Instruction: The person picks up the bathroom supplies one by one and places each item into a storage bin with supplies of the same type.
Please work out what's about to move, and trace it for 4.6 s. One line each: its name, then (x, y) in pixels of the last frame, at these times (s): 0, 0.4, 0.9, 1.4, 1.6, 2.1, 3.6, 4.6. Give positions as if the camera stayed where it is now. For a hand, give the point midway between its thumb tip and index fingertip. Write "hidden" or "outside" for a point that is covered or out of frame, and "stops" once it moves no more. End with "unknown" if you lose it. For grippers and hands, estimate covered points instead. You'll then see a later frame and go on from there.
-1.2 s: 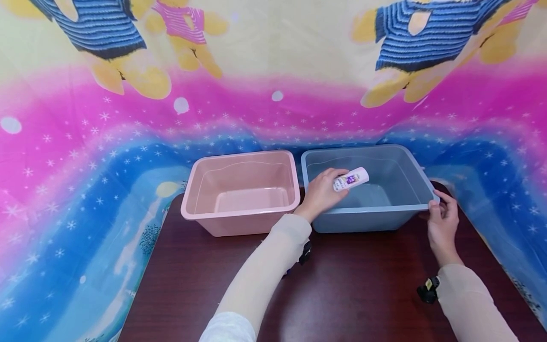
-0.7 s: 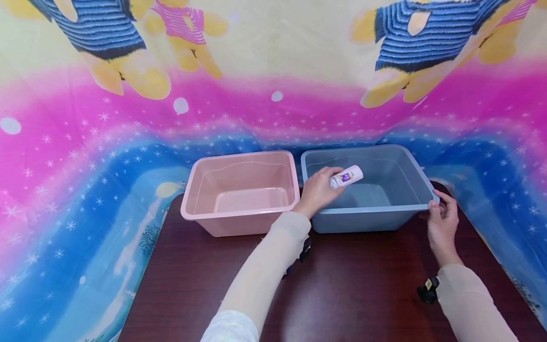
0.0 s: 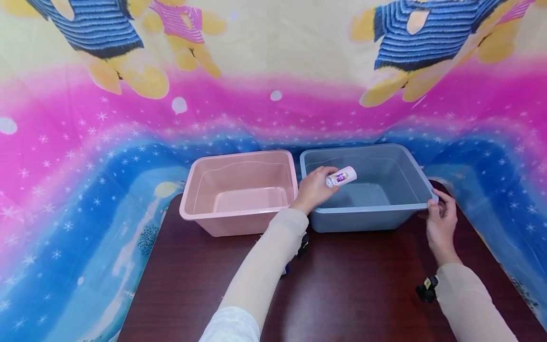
white bottle with yellow cap: (340, 178) (339, 178) (338, 180) (338, 201) stops
left hand: (343, 178) (342, 178) (341, 178) (342, 177) (341, 176) (343, 177) (335, 195) (319, 212)

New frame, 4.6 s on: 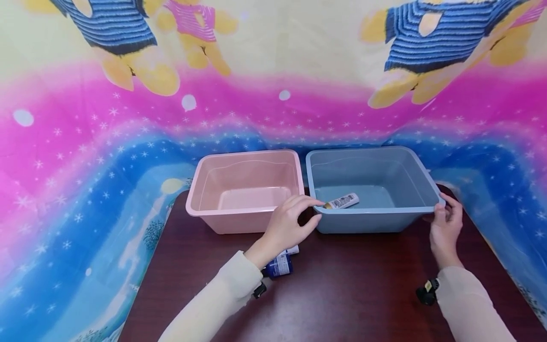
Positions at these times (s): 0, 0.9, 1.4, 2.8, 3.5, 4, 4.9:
left hand: (326, 211) (300, 224) (275, 222) (216, 220) (194, 218) (190, 213) (191, 205)

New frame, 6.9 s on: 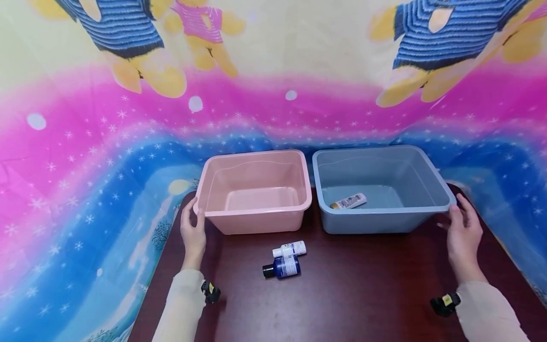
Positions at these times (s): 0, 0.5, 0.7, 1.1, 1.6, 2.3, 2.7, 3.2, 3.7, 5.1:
right hand: (462, 201) (464, 215) (460, 220) (443, 228) (412, 235) (371, 249) (353, 255) (333, 258) (318, 258) (287, 260)

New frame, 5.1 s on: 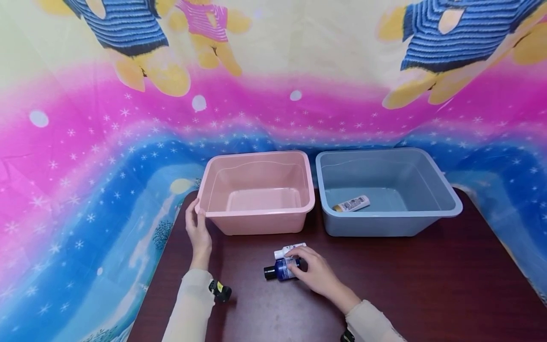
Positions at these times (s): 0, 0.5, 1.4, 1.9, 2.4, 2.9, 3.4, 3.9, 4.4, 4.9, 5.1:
right hand: (289, 263) (284, 264) (281, 267) (280, 267) (280, 267) (282, 268) (281, 269) (279, 272) (279, 271) stops

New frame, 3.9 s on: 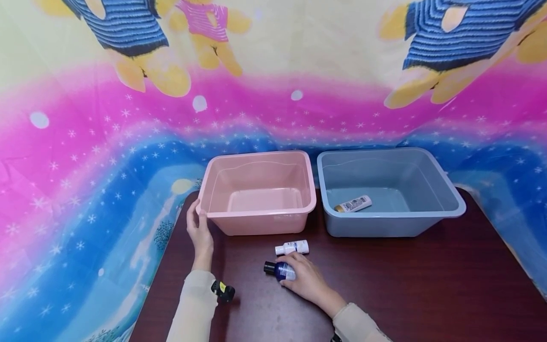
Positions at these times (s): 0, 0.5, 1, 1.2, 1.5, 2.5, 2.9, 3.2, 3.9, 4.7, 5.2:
dark blue bottle with black cap: (283, 271) (282, 270) (279, 268) (278, 267) (278, 264) (275, 258) (274, 255) (272, 252) (268, 246) (267, 238) (266, 232)
right hand: (281, 273) (280, 271) (277, 270) (277, 269) (276, 267) (273, 261) (272, 257) (270, 254) (267, 248) (266, 240) (264, 234)

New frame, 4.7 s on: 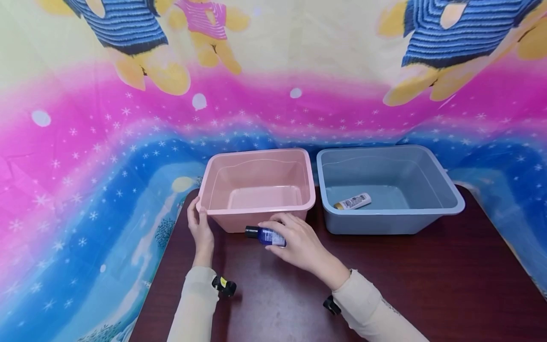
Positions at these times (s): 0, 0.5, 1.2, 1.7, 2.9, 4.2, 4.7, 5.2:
dark blue bottle with black cap: (267, 236) (265, 229) (264, 223) (265, 217) (273, 202) (276, 194) stops
right hand: (265, 238) (264, 232) (263, 224) (264, 218) (272, 202) (276, 195) stops

